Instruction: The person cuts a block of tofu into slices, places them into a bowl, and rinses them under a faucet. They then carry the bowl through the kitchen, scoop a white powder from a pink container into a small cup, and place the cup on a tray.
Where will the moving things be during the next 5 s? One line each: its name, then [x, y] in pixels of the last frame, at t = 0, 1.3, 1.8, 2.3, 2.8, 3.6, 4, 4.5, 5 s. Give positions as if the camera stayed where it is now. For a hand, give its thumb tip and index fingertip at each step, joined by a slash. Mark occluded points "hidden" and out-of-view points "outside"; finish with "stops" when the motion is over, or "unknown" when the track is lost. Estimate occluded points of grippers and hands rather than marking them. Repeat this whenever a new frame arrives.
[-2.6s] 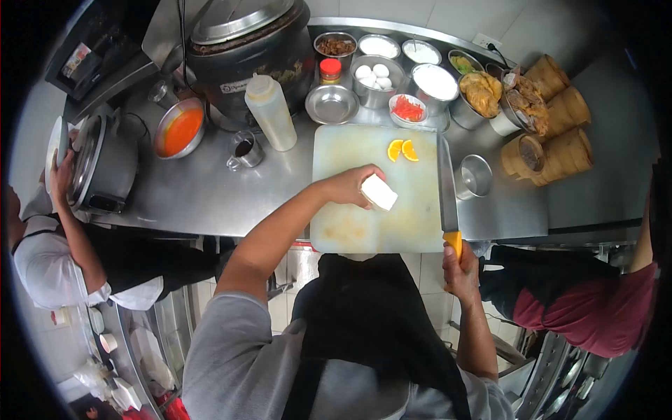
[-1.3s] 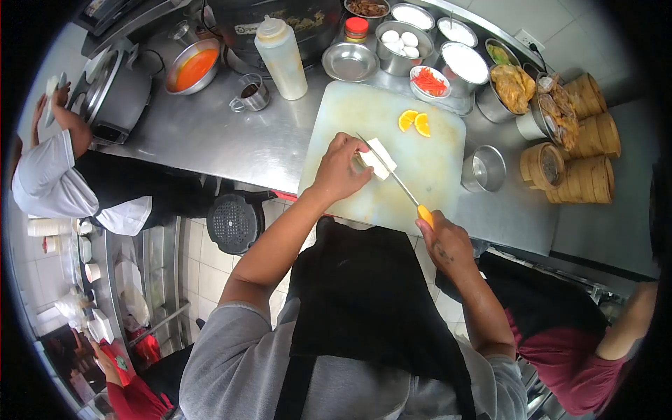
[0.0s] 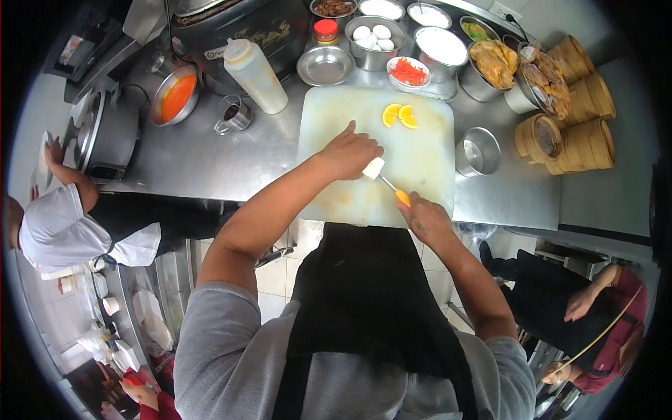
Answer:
white tofu block: [373, 167] [363, 158] [362, 157] [370, 169] [371, 168] [357, 153] [358, 154] [364, 157] [371, 158]
knife with yellow handle: [393, 187] [377, 185] [372, 181] [385, 198] [397, 213] [355, 170] [345, 166] [338, 187] [331, 202]
left hand: [359, 160]/[371, 156] [356, 165]/[348, 147] [355, 164]/[348, 145] [354, 177]/[379, 163] [358, 174]/[377, 157] [347, 141]/[349, 132] [348, 146]/[351, 137] [366, 163]/[380, 147] [371, 166]/[381, 153]
right hand: [400, 202]/[414, 202] [389, 221]/[398, 217] [384, 213]/[394, 215] unknown

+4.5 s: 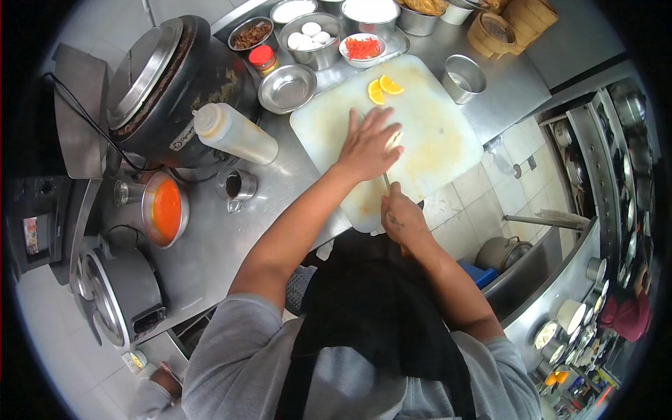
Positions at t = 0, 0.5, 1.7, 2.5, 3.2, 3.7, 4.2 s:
white tofu block: [392, 141] [394, 138] [398, 137] [394, 129] [386, 133] [380, 128] [376, 128]
knife with yellow handle: [386, 182] [388, 199] [489, 166] [556, 150] outside outside outside
left hand: [398, 145]/[398, 123] [399, 145]/[398, 129] [408, 151]/[391, 112] [401, 141]/[382, 110] [386, 143]/[371, 115] [384, 137]/[368, 116] [383, 135]/[359, 112]
right hand: [387, 196]/[394, 196] [391, 226]/[400, 226] [503, 167]/[501, 175] [563, 161]/[560, 167] outside outside [346, 51]/[349, 66]

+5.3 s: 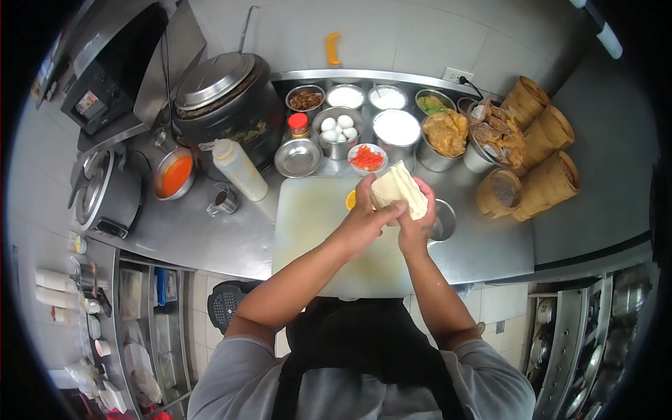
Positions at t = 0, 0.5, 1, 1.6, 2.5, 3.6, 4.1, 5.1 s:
white tofu block: [399, 191] [443, 214] [440, 207] [379, 227] [330, 262] [421, 228] [434, 233] [438, 221]
left hand: [395, 195]/[370, 174] [448, 194]/[437, 190] [420, 177]/[427, 182] [367, 206]/[377, 208] [311, 244]/[327, 243] [424, 215]/[421, 212] [433, 210]/[433, 214] [442, 215]/[436, 208]
right hand: [389, 200]/[410, 176] [448, 207]/[440, 204] [460, 200]/[455, 194] [443, 204]/[449, 200] [434, 216]/[433, 204] [445, 223]/[444, 204] [458, 220]/[451, 194] [447, 218]/[442, 205]

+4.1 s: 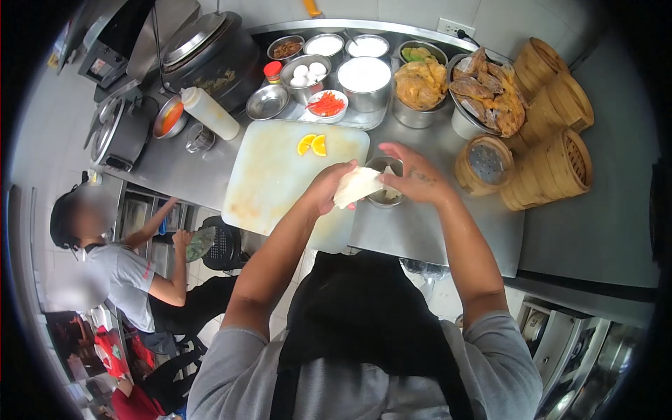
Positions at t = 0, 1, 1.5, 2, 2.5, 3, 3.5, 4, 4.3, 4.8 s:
white tofu block: [357, 186] [368, 174] [328, 190] [335, 192] [345, 175] [374, 176] [379, 181] [386, 178] [412, 216] [426, 406]
small deep steel bowl: [385, 182] [385, 182] [385, 182] [385, 182] [385, 182] [385, 182] [385, 182] [387, 179] [412, 220] [425, 409]
left hand: [354, 158]/[363, 165] [366, 167]/[369, 160] [331, 174]/[333, 172] [339, 175]/[341, 173] [340, 165]/[349, 157] [373, 164]/[382, 161] [395, 162]/[400, 153] [381, 165]/[382, 165] [399, 197]/[411, 195] [437, 400]/[442, 402]
right hand: [382, 175]/[386, 144] [382, 173]/[386, 159] [380, 189]/[385, 174] [380, 198]/[383, 182] [372, 171]/[391, 155] [378, 169]/[382, 167] [404, 190]/[419, 196] [386, 193]/[388, 190] [417, 247]/[411, 249] outside

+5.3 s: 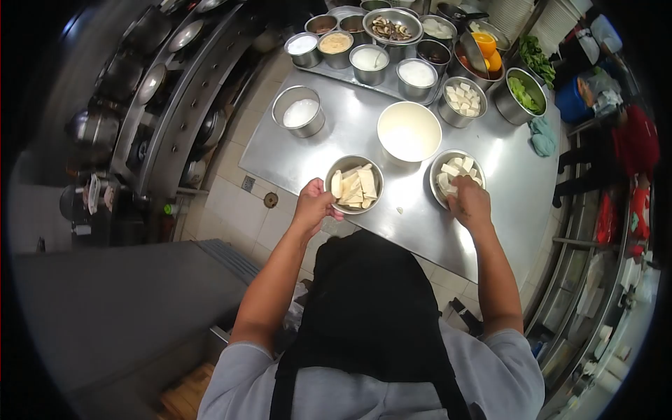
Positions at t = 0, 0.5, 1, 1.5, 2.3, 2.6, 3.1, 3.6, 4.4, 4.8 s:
bunch of small tofu pieces: [458, 174] [448, 164] [458, 178] [463, 171] [469, 174] [464, 177] [459, 179] [453, 182] [456, 173] [442, 172]
left hand: [332, 193]/[329, 185] [342, 179]/[339, 173] [343, 165]/[338, 163] [454, 185]/[453, 180] [458, 182]/[457, 157] [459, 184]/[456, 162] [451, 176]/[450, 167] [450, 195]/[449, 181] [338, 183]/[336, 172] [346, 177]/[346, 165]
right hand: [454, 194]/[456, 181] [422, 187]/[427, 170] [466, 193]/[472, 176] [474, 200]/[470, 190] [477, 178]/[479, 164] [472, 179]/[469, 162] [471, 178]/[465, 168] [461, 178]/[457, 161] [470, 165]/[475, 157] [383, 183]/[385, 166]

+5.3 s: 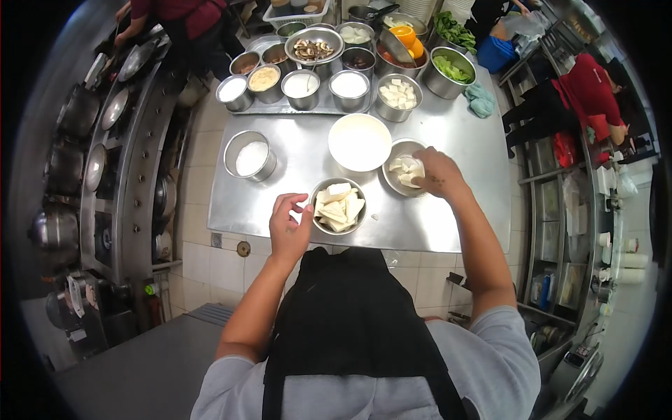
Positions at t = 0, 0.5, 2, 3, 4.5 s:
white tofu block: [338, 209] [338, 209] [338, 209] [337, 208] [460, 229]
small deep steel bowl: [338, 207] [338, 207] [338, 207] [338, 207] [460, 227]
bunch of small tofu pieces: [407, 170] [427, 168] [335, 209] [342, 205] [463, 224]
left hand: [308, 205]/[304, 196] [413, 162]/[420, 149] [320, 203]/[316, 195] [311, 216]/[310, 210] [386, 208]/[383, 207]
right hand: [416, 175]/[416, 154] [428, 181]/[426, 169] [342, 216]/[349, 193] [363, 210]/[365, 219] [480, 233]/[482, 240]

